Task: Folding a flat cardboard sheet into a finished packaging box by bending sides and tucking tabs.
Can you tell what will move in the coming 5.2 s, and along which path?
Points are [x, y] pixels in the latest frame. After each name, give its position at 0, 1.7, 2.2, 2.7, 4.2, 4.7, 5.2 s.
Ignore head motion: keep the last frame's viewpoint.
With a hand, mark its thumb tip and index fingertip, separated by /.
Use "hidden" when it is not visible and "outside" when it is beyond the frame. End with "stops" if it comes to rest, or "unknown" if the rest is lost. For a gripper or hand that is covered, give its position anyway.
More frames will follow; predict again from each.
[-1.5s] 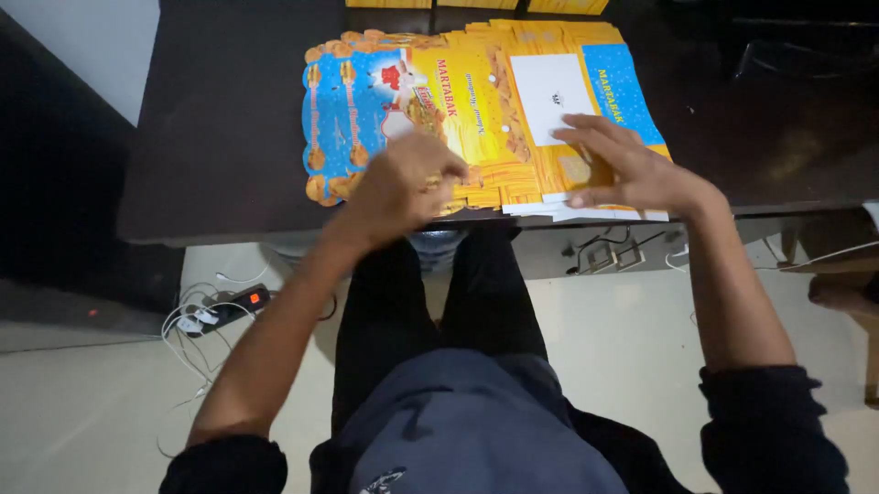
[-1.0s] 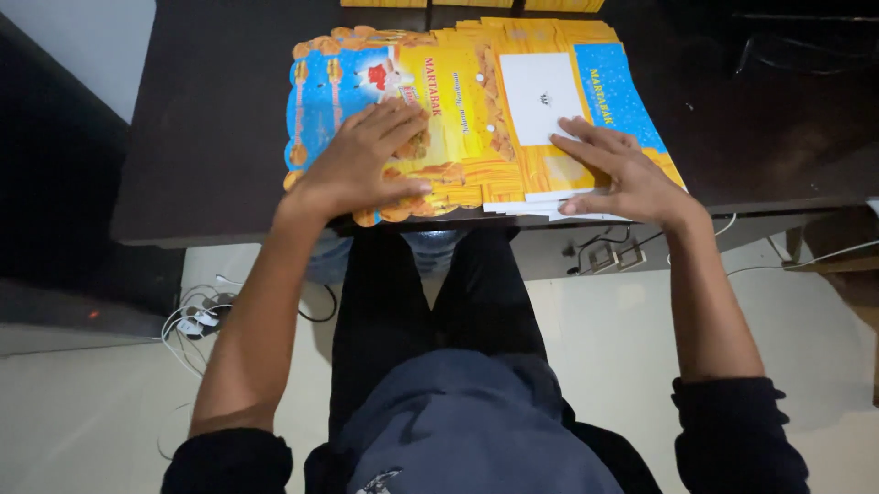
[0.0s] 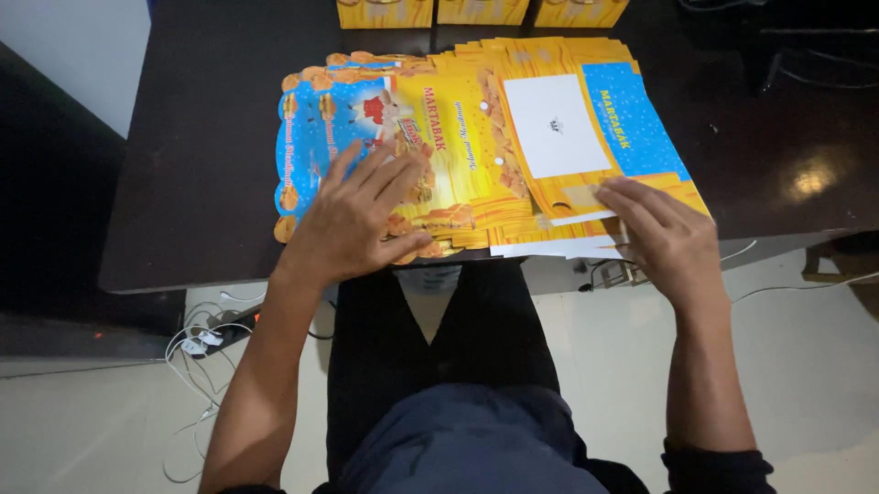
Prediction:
yellow and blue martabak cardboard box sheet: [505, 141] hidden [477, 49] [453, 148] [438, 116] [416, 117] [416, 113]
left hand: [434, 236]/[426, 161] [544, 267]/[547, 173] [276, 173]/[135, 162] [299, 209]/[264, 175] [473, 192]/[477, 182] [460, 169]/[449, 160] [480, 190]/[475, 165]

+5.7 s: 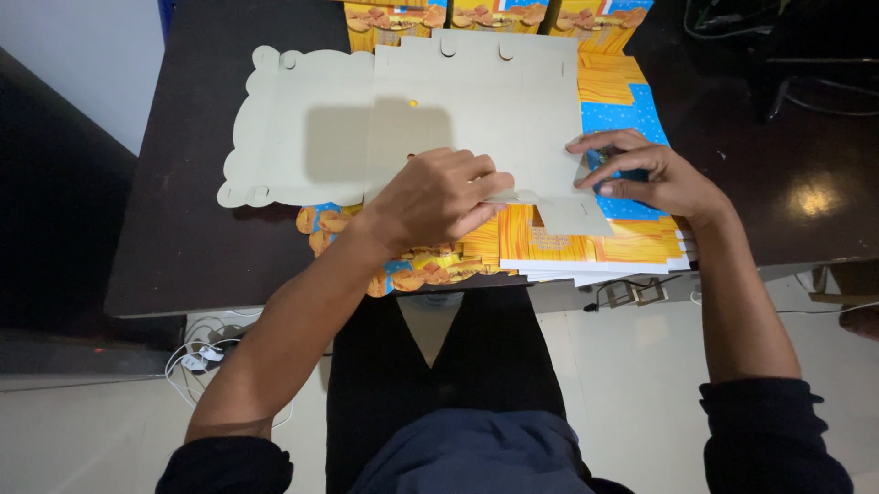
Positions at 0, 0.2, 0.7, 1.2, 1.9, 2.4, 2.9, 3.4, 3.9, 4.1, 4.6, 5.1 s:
yellow and blue martabak cardboard box sheet: [434, 123] [432, 122] [433, 134] [430, 132] [437, 141] [434, 135] [433, 135] [421, 133] [423, 137] [430, 142] [436, 152] [437, 154]
left hand: [495, 205]/[502, 189] [488, 192]/[499, 188] [472, 220]/[489, 218] [476, 234]/[510, 219] [538, 243]/[497, 218] [535, 232]/[517, 201] [491, 179]/[516, 148] [503, 181]/[518, 166] [500, 182]/[530, 159] [505, 186]/[537, 171] [515, 207]/[551, 186] [519, 248]/[552, 182]
right hand: [600, 193]/[581, 187] [601, 208]/[576, 181] [594, 189]/[582, 131] [589, 132]/[596, 73] [522, 166]/[523, 119] [536, 207]/[514, 172] [540, 188]/[532, 153] [530, 198]/[524, 166] [519, 240]/[517, 233] [525, 238]/[523, 232] [540, 216]/[537, 223] [546, 216]/[544, 223]

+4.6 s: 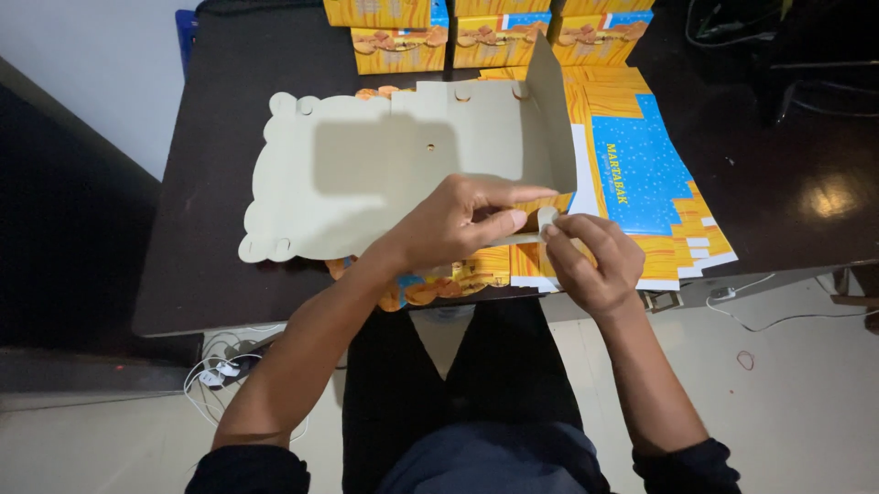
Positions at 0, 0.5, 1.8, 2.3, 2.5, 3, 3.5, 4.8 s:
yellow and blue martabak cardboard box sheet: [445, 167] [446, 169] [463, 168] stops
left hand: [523, 218]/[558, 196] [529, 257]/[558, 192] [536, 240]/[572, 207] [533, 240]/[566, 208] [532, 242]/[565, 206] [524, 241]/[566, 207] [510, 240]/[564, 204] [485, 246]/[522, 198]
right hand: [548, 226]/[545, 232] [554, 225]/[552, 232] [287, 376]/[285, 373] [267, 426]/[262, 400] [267, 425]/[237, 411] [275, 409]/[229, 400] [279, 404]/[231, 400] [542, 231]/[554, 198]

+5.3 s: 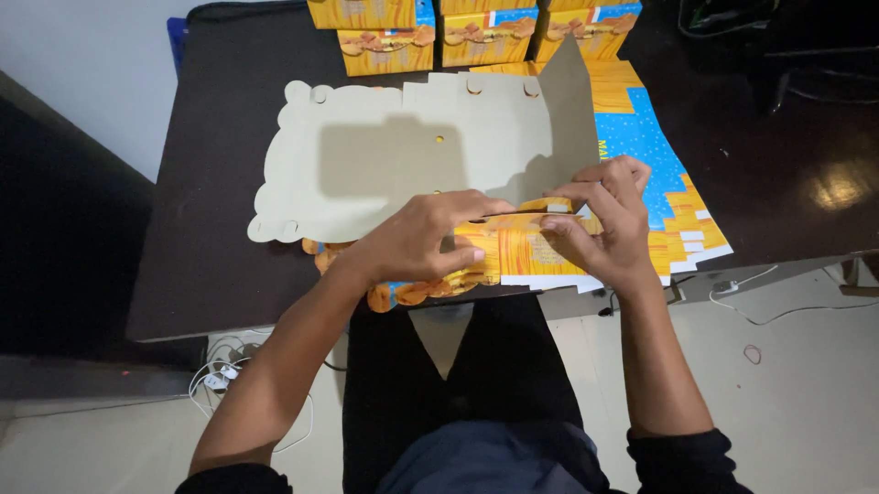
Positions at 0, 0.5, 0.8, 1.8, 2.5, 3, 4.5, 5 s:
yellow and blue martabak cardboard box sheet: [452, 162] [455, 168] [456, 162] [491, 141] [478, 168] [477, 188] [479, 179] [469, 179]
left hand: [481, 251]/[516, 205] [488, 260]/[523, 203] [480, 249]/[510, 199] [471, 234]/[485, 211] [485, 225]/[489, 222] [509, 250]/[506, 250] [516, 235]/[539, 239] [512, 290]/[522, 276]
right hand: [539, 219]/[553, 193] [543, 213]/[552, 206] [551, 201]/[561, 201] [535, 195]/[534, 172] [558, 203]/[553, 217] [552, 210]/[549, 211] [539, 221]/[540, 230] [536, 231]/[536, 233]

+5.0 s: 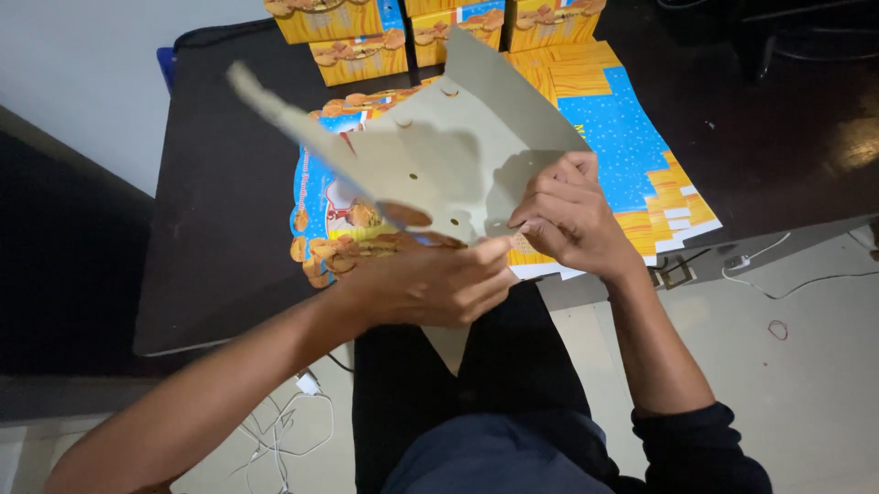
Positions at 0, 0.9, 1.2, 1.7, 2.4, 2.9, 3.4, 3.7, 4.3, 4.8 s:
yellow and blue martabak cardboard box sheet: [442, 178] [443, 159] [453, 131] [470, 102] [475, 109] [473, 113] [464, 108] [470, 107] stops
left hand: [491, 282]/[501, 268] [483, 218]/[467, 218] [490, 201]/[494, 204] [528, 192]/[521, 191] [528, 190]/[575, 197] [508, 215]/[517, 187] [504, 187]/[492, 204] [514, 190]/[499, 192] [507, 171]/[523, 176] [527, 186]/[530, 190]
right hand: [511, 223]/[514, 225] [519, 211]/[519, 209] [503, 216]/[514, 216] [521, 203]/[529, 202] [537, 193]/[532, 216] [527, 196]/[531, 218] [525, 202]/[513, 211] [529, 195]/[523, 202] [523, 201]/[528, 212] [517, 207]/[527, 213]

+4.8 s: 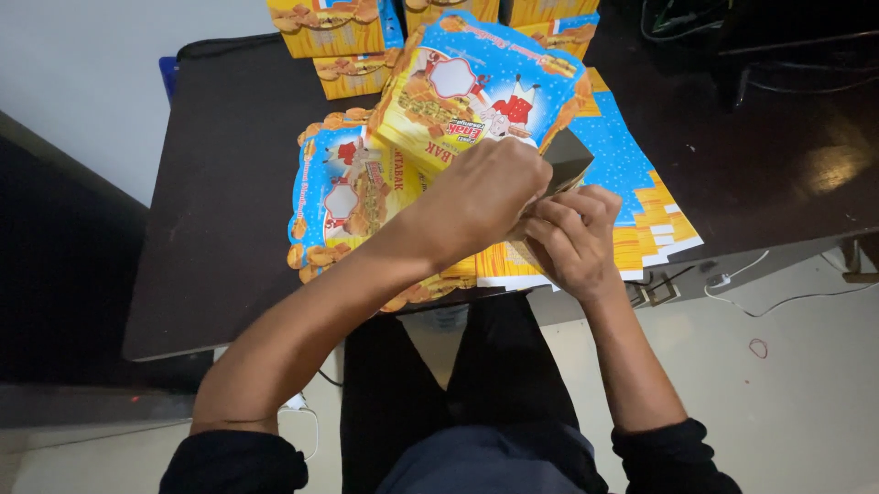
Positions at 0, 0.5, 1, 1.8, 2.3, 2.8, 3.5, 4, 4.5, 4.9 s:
yellow and blue martabak cardboard box sheet: [479, 126] [465, 127] [461, 130] [458, 139] [461, 144] [475, 151] [490, 161] [506, 166] stops
left hand: [527, 201]/[529, 205] [531, 194]/[524, 206] [526, 225]/[532, 203] [477, 228]/[489, 194] [465, 239]/[478, 227] [462, 235]/[456, 216] [466, 234]/[477, 214] [462, 240]/[454, 202] [468, 239]/[462, 205] [452, 241]/[454, 221]
right hand: [517, 220]/[525, 226] [518, 215]/[523, 226] [519, 217]/[535, 220] [506, 221]/[499, 207] [561, 154]/[576, 132] [587, 138]/[550, 122] [460, 207]/[454, 204] [479, 218]/[470, 220] [474, 216]/[467, 230] [488, 209]/[476, 224]

